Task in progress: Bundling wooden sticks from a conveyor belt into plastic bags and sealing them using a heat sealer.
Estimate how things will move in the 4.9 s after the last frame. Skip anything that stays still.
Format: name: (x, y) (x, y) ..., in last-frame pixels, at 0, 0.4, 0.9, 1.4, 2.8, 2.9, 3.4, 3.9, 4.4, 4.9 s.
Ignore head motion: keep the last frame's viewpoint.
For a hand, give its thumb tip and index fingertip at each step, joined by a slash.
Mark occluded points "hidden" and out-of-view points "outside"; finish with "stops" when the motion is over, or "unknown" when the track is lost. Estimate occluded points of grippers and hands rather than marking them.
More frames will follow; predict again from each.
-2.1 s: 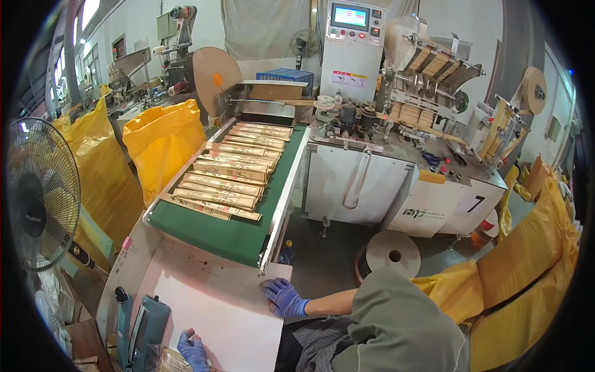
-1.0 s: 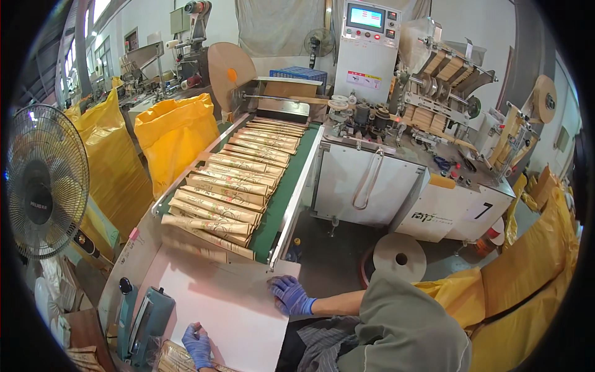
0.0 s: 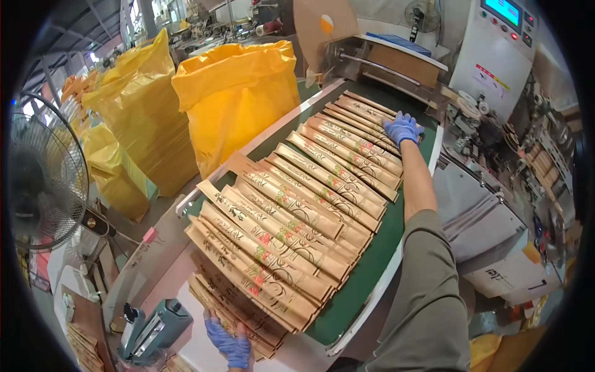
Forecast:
bundle of paper-wrapped chopsticks: (302, 205) (289, 237) (227, 330) outside outside outside hidden hidden hidden outside
small clear plastic bag: hidden hidden outside outside outside outside outside outside outside (191, 355)
teal heat sealer: (156, 332) (156, 332) (156, 332) (156, 332) (156, 332) (156, 332) (156, 332) (156, 332) (156, 332) (136, 337)
left hand: (243, 322)/(213, 310) (243, 310)/(219, 300) (221, 289)/(199, 293) outside/(193, 345) outside outside outside unknown
right hand: (388, 120)/(401, 111) (350, 163)/(351, 158) (232, 273)/(244, 262) (214, 364)/(207, 343) outside outside outside outside outside (117, 295)/(117, 291)

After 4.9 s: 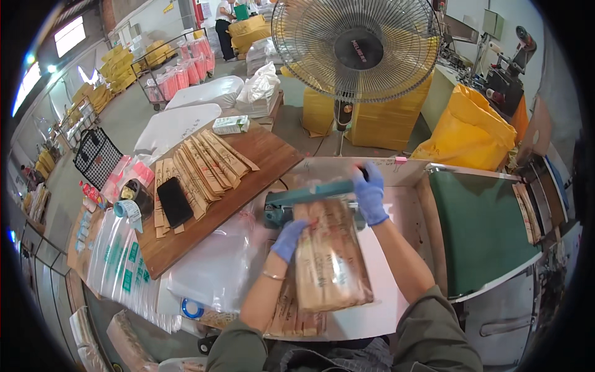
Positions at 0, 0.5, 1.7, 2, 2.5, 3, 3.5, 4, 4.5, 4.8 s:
bundle of paper-wrapped chopsticks: (330, 256) (315, 265) (152, 366) outside hidden hidden hidden hidden hidden hidden
small clear plastic bag: (330, 251) (315, 262) (140, 358) outside hidden hidden hidden hidden hidden hidden
sealed pack of chopsticks: (293, 312) (293, 312) outside outside hidden hidden hidden hidden hidden hidden
large clear sack of chopstick packs: (181, 366) hidden outside (239, 367) (239, 365) (235, 355) outside outside outside outside
teal heat sealer: (311, 203) (317, 206) (314, 221) stops
left hand: (313, 220)/(316, 222) (300, 235)/(298, 229) (142, 370)/(139, 356) (189, 367)/(189, 362) outside/(183, 357) (181, 354)/(172, 348) outside outside outside outside
right hand: (356, 167)/(355, 166) (364, 188)/(362, 184) outside/(176, 367) outside/(210, 364) (200, 364)/(196, 354) (259, 367)/(263, 360) outside outside outside outside

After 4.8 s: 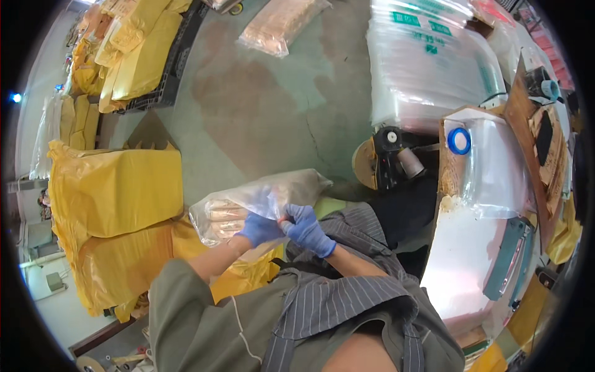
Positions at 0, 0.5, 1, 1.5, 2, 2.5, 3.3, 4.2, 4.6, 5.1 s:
large clear sack of chopstick packs: (253, 206) (293, 201) (304, 181) (309, 182) (302, 192) (299, 195) (260, 215) (305, 190) (279, 206) (316, 191)
black and yellow handheld bag stitcher: (395, 156) (395, 156) (390, 154) (389, 149) (382, 165) (363, 165) (289, 183) (215, 214) (287, 184) (387, 155)
left hand: (283, 222)/(280, 196) (332, 203)/(321, 187) (340, 195)/(330, 192) (357, 196)/(357, 186) (363, 196)/(363, 192) (317, 212)/(315, 201) (269, 220)/(266, 216) (249, 218)/(263, 212) (267, 213)/(273, 208) (256, 216)/(255, 215)
right hand: (286, 218)/(287, 220) (345, 192)/(345, 193) (385, 161)/(396, 156) (385, 165)/(392, 152) (387, 191)/(391, 160) (364, 183)/(373, 170) (290, 193)/(301, 186) (227, 219)/(231, 214) (298, 216)/(305, 185) (380, 161)/(387, 158)

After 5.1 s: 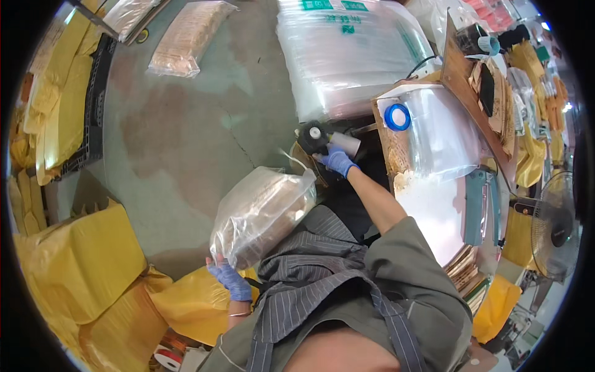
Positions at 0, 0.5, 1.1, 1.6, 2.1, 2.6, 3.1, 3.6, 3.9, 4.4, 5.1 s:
large clear sack of chopstick packs: (262, 214) (254, 179) (218, 30) stops
bundle of paper-wrapped chopsticks: (465, 270) (465, 270) (465, 270) (451, 269) (454, 262) (452, 259) (485, 266) (478, 257) (420, 277) (416, 268) (405, 251)
small clear plastic bag: hidden hidden hidden (494, 217) (494, 217) (494, 217) (494, 217) (494, 217) (494, 217) (474, 165) (477, 185)
left hand: (214, 255)/(213, 254) (213, 123)/(201, 145) (255, 118)/(247, 95) (457, 253)/(457, 239) (463, 253)/(459, 230) (460, 248)/(457, 245) (456, 249)/(475, 232) (432, 238)/(458, 239) (444, 235)/(427, 237) (427, 146)/(433, 134) (434, 196)/(431, 190)
right hand: (316, 156)/(321, 151) (314, 202)/(313, 189) (313, 171)/(316, 153) (458, 266)/(452, 273) (462, 261)/(463, 264) (466, 260)/(462, 248) (473, 278)/(494, 266) (480, 275)/(495, 267) (456, 250)/(453, 239) (446, 234)/(437, 229) (438, 205)/(424, 202)

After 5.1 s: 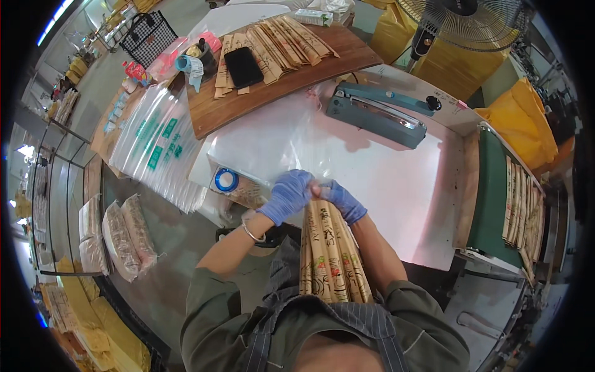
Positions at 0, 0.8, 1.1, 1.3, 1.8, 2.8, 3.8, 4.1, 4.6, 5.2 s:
bundle of paper-wrapped chopsticks: (330, 251) (334, 269) (370, 263) (405, 219) (436, 193) (372, 163) (354, 175) stops
small clear plastic bag: (297, 149) (311, 179) (376, 242) (404, 224) (431, 186) (366, 165) (357, 174) stops
long strip of chopstick wrappers: hidden (526, 259) (526, 259) (526, 259) (526, 259) (526, 259) (483, 236) (468, 195) (427, 209) (465, 195)
left hand: (314, 182)/(310, 180) (302, 234)/(312, 217) (334, 295)/(354, 292) (352, 193)/(365, 167) (407, 141)/(410, 133) (343, 150)/(339, 145) (460, 173)/(453, 169) (415, 159)/(411, 149) (357, 155)/(361, 161) (381, 199)/(377, 202)
right hand: (318, 188)/(312, 197) (322, 185)/(315, 182) (383, 284)/(375, 274) (415, 241)/(418, 234) (420, 164)/(434, 153) (429, 114)/(426, 111) (381, 262)/(382, 259) (385, 280)/(385, 280) (412, 231)/(425, 223) (474, 139)/(468, 144)

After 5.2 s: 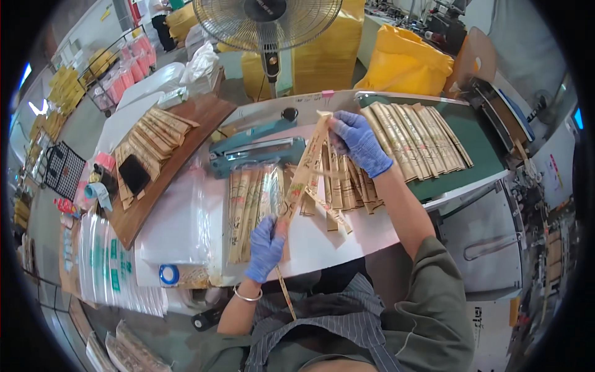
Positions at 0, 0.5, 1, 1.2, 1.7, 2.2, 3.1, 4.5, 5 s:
long strip of chopstick wrappers: (299, 186) (307, 187) (309, 201) (258, 183) (244, 162) (300, 215) (424, 243) (430, 218) (441, 27)
bare wooden chopsticks: hidden (322, 152) (350, 144) (392, 151) hidden hidden (514, 239) hidden hidden
left hand: (284, 224)/(283, 228) (296, 214)/(301, 221) (291, 230)/(292, 233) (258, 217)/(263, 227) (256, 199)/(264, 202) (304, 254)/(305, 252) (378, 254)/(372, 254) (406, 254)/(401, 247) (277, 198)/(271, 180)
right hand: (331, 119)/(330, 127) (326, 166)/(328, 166) (361, 126)/(352, 126) (424, 112)/(420, 117) (326, 182)/(322, 187) (342, 182)/(346, 176) (535, 235)/(532, 233) (463, 270)/(470, 236) (435, 29)/(434, 32)

